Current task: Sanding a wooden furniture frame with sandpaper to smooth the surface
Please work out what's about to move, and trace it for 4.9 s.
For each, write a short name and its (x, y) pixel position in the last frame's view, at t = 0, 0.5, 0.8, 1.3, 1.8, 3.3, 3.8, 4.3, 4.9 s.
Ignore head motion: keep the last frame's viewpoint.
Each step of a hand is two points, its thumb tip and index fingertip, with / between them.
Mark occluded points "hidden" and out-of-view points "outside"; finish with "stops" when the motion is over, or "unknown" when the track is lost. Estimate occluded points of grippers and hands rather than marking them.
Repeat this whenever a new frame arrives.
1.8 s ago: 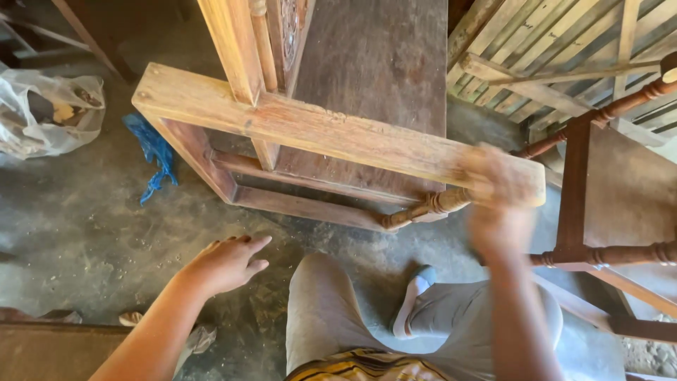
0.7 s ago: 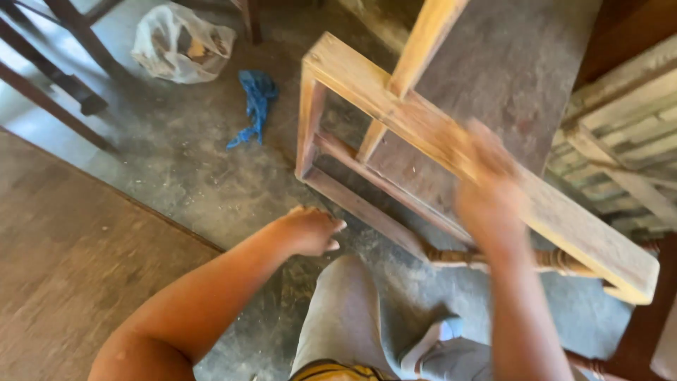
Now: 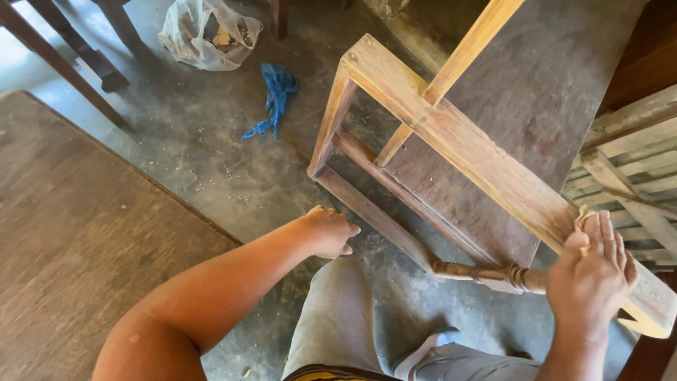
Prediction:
worn folded piece of sandpaper: (582, 219) (522, 185) (543, 199) (577, 221) (609, 242) (442, 121) (436, 110) (424, 124) (428, 127)
right hand: (581, 238)/(588, 223) (525, 206)/(532, 179) (421, 129)/(434, 103) (477, 163)/(482, 145) (603, 263)/(616, 241) (434, 120)/(435, 112) (434, 105)/(438, 102) (421, 123)/(426, 109) (427, 128)/(428, 103)

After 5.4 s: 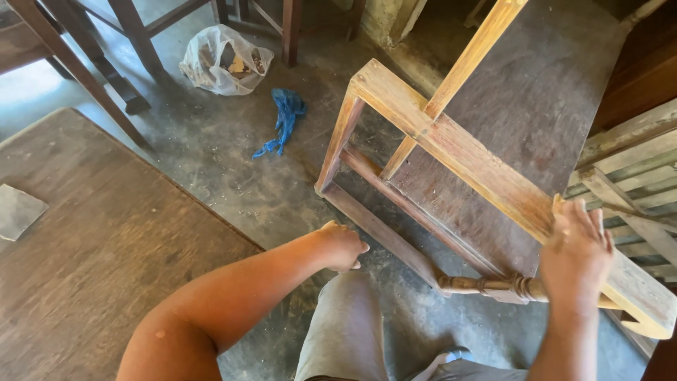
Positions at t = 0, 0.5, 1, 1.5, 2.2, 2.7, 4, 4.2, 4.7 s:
worn folded piece of sandpaper: (557, 204) hidden hidden hidden hidden (642, 283) hidden hidden (535, 239)
left hand: (355, 266)/(354, 252) (355, 266)/(355, 251) (355, 264)/(356, 251) (352, 259)/(348, 249) (342, 255)/(350, 237) (343, 253)/(351, 237) (350, 258)/(358, 241) (348, 260)/(354, 244) (358, 265)/(357, 250)
right hand: (566, 223)/(563, 208) (614, 280)/(614, 252) (468, 184)/(472, 158) (447, 174)/(457, 150) (560, 227)/(564, 204) (657, 289)/(650, 274) (596, 256)/(605, 233) (460, 179)/(491, 156) (553, 233)/(551, 211)

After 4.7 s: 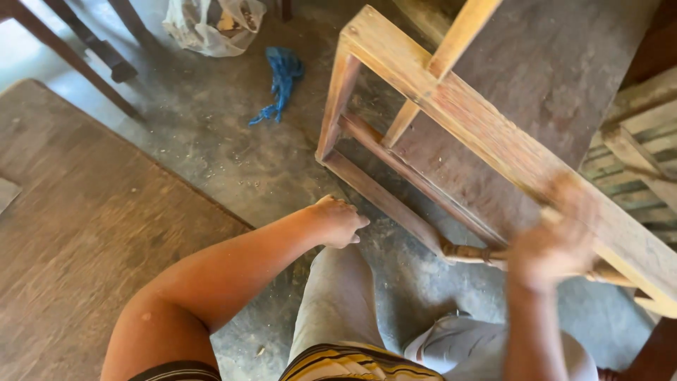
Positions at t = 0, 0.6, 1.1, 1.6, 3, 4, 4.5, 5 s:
worn folded piece of sandpaper: (550, 214) (525, 185) (513, 177) (479, 132) (480, 134) (350, 39) (356, 19) (348, 21)
right hand: (572, 207)/(572, 182) (543, 186)/(539, 162) (516, 168)/(511, 149) (473, 136)/(473, 114) (480, 138)/(484, 116) (358, 52)/(353, 31) (364, 41)/(366, 2) (348, 26)/(355, 3)

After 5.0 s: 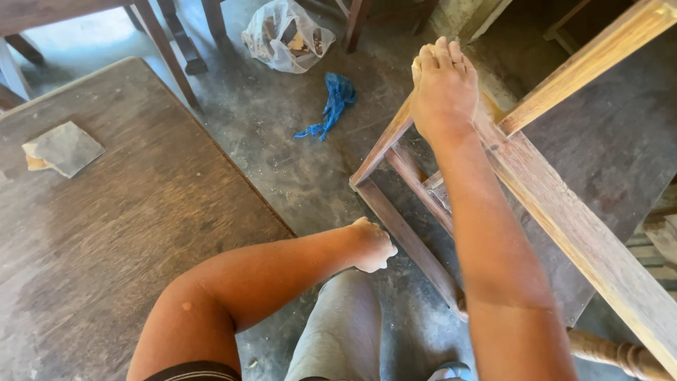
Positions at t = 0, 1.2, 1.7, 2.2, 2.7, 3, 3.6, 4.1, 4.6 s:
worn folded piece of sandpaper: (420, 66) (500, 145) (509, 152) (496, 145) (544, 230) (504, 205) hidden hidden hidden
left hand: (381, 266)/(379, 255) (378, 271)/(378, 261) (378, 268)/(379, 258) (376, 269)/(375, 258) (378, 269)/(378, 256) (375, 267)/(377, 255) (368, 261)/(371, 246) (368, 259)/(366, 249) (370, 247)/(370, 238)
right hand: (419, 71)/(429, 51) (503, 144)/(509, 132) (510, 162)/(519, 141) (502, 153)/(514, 136) (556, 226)/(565, 205) (515, 197)/(527, 177) (523, 214)/(545, 192) (523, 182)/(521, 171) (604, 292)/(625, 279)

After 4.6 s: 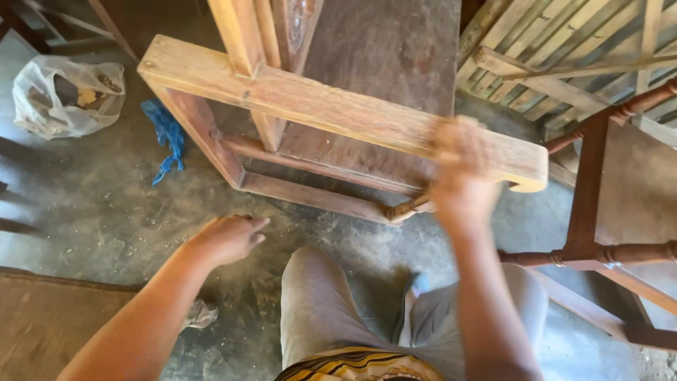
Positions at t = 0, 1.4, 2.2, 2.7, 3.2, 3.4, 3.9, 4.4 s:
worn folded piece of sandpaper: hidden (483, 212) (416, 154) (295, 101) (355, 128) (463, 141) (399, 107) (451, 145)
left hand: (262, 238)/(264, 229) (397, 120)/(385, 112) (388, 178)/(406, 163) (283, 144)/(291, 113) (357, 136)/(346, 118) (462, 181)/(462, 156) (414, 141)/(415, 118) (392, 169)/(385, 156)
right hand: (456, 156)/(462, 135) (506, 201)/(490, 201) (502, 150)/(511, 110) (509, 128)/(491, 136) (543, 106)/(490, 133) (547, 102)/(490, 130) (568, 111)/(501, 135) (542, 149)/(517, 158)

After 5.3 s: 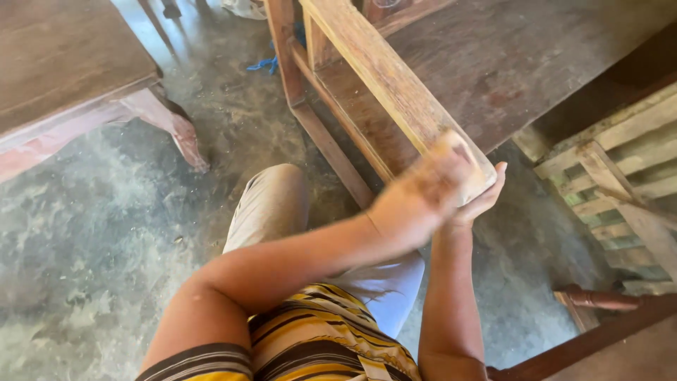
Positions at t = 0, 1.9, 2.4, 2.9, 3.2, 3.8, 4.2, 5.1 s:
worn folded piece of sandpaper: (457, 150) outside outside outside outside outside (297, 16) (337, 27)
left hand: (444, 181)/(459, 167) outside outside outside (310, 9)/outside outside (284, 22)/(287, 22) (348, 49)/(319, 15)

